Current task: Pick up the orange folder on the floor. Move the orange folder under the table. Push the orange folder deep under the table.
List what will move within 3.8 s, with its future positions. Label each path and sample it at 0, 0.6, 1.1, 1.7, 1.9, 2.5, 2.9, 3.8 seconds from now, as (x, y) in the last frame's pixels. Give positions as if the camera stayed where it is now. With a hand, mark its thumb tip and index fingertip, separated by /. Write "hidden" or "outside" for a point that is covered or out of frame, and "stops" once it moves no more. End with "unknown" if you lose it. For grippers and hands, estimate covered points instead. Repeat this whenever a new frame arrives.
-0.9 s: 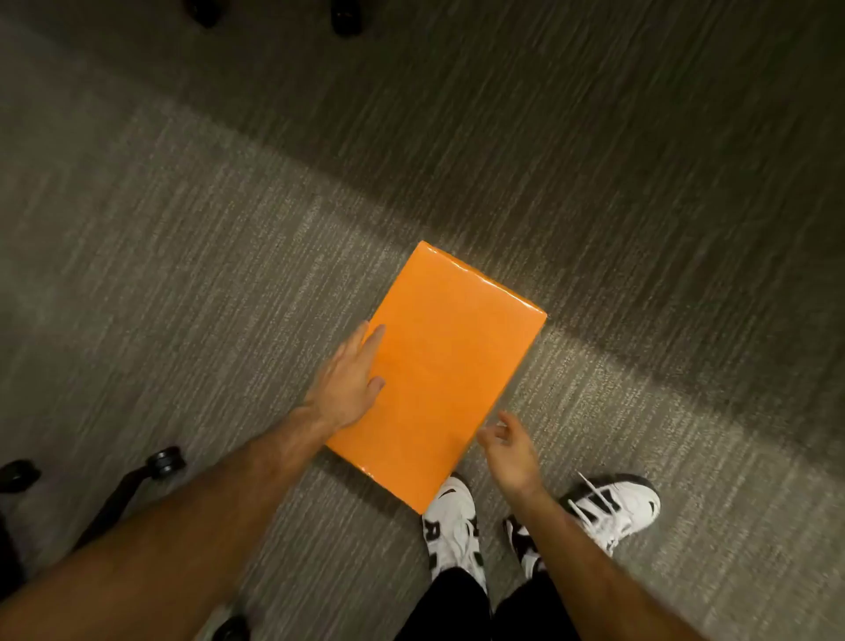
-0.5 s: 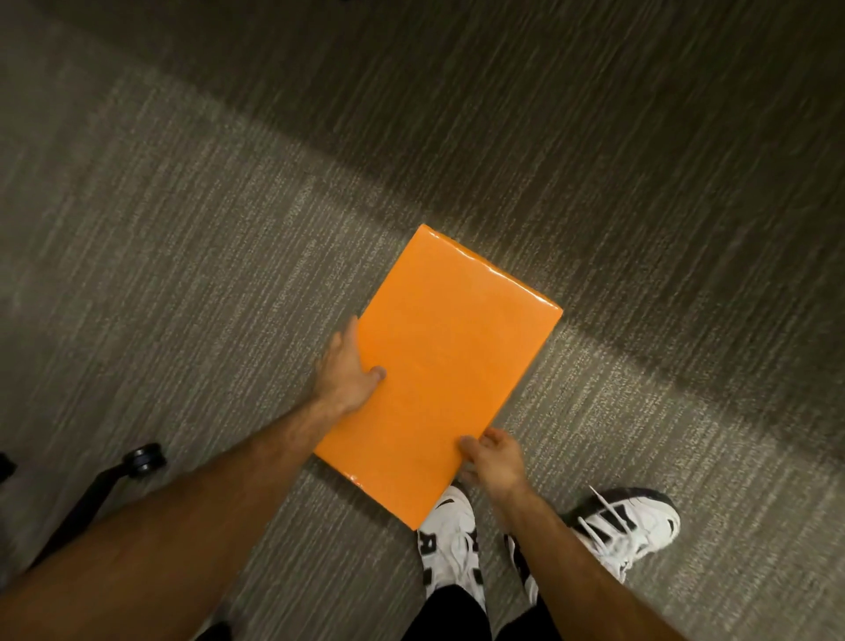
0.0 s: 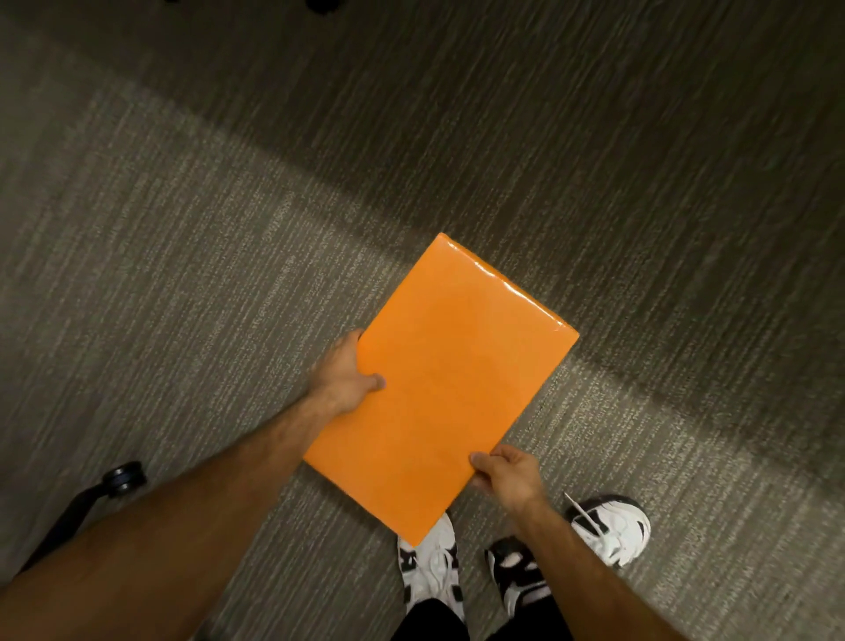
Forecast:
orange box-like folder: (438, 387) (658, 274) outside (767, 12) (740, 39) (742, 17) outside outside
left hand: (391, 378)/(365, 331) (567, 235)/(530, 166) (684, 40)/outside outside (669, 22)/outside (681, 0)/outside (686, 113)/(710, 37) (695, 71)/outside
right hand: (476, 461)/(485, 473) (728, 386)/(748, 404) outside (825, 86)/(808, 108) (796, 93)/(781, 106) (825, 41)/(808, 53) (728, 92)/(788, 29) (720, 70)/(779, 3)

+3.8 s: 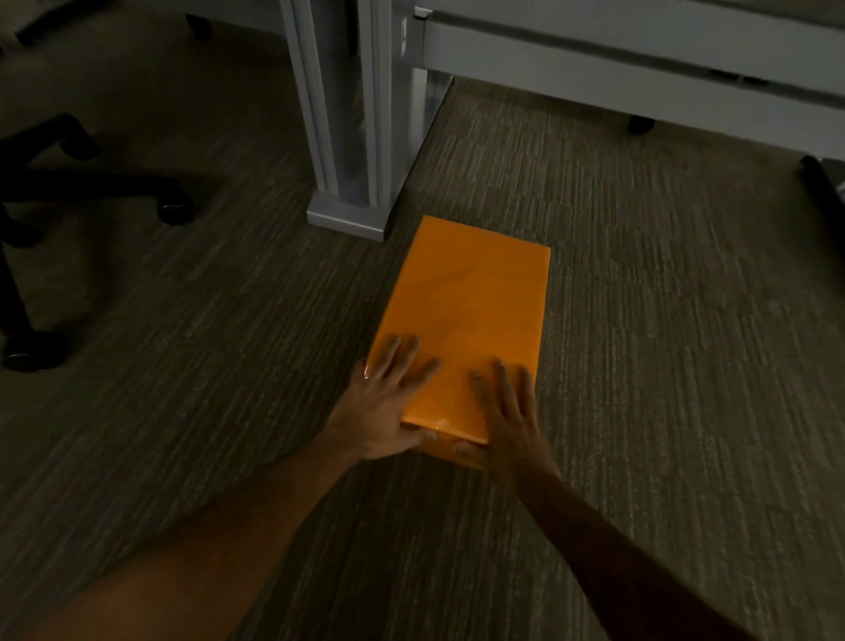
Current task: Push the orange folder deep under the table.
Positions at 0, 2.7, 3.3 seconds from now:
orange box-like folder: (462, 324) (432, 234) (434, 226)
left hand: (434, 434)/(436, 355) (398, 276)/(368, 224) (413, 289)/(411, 250)
right hand: (452, 442)/(482, 372) (422, 299)/(474, 262) (429, 293)/(476, 255)

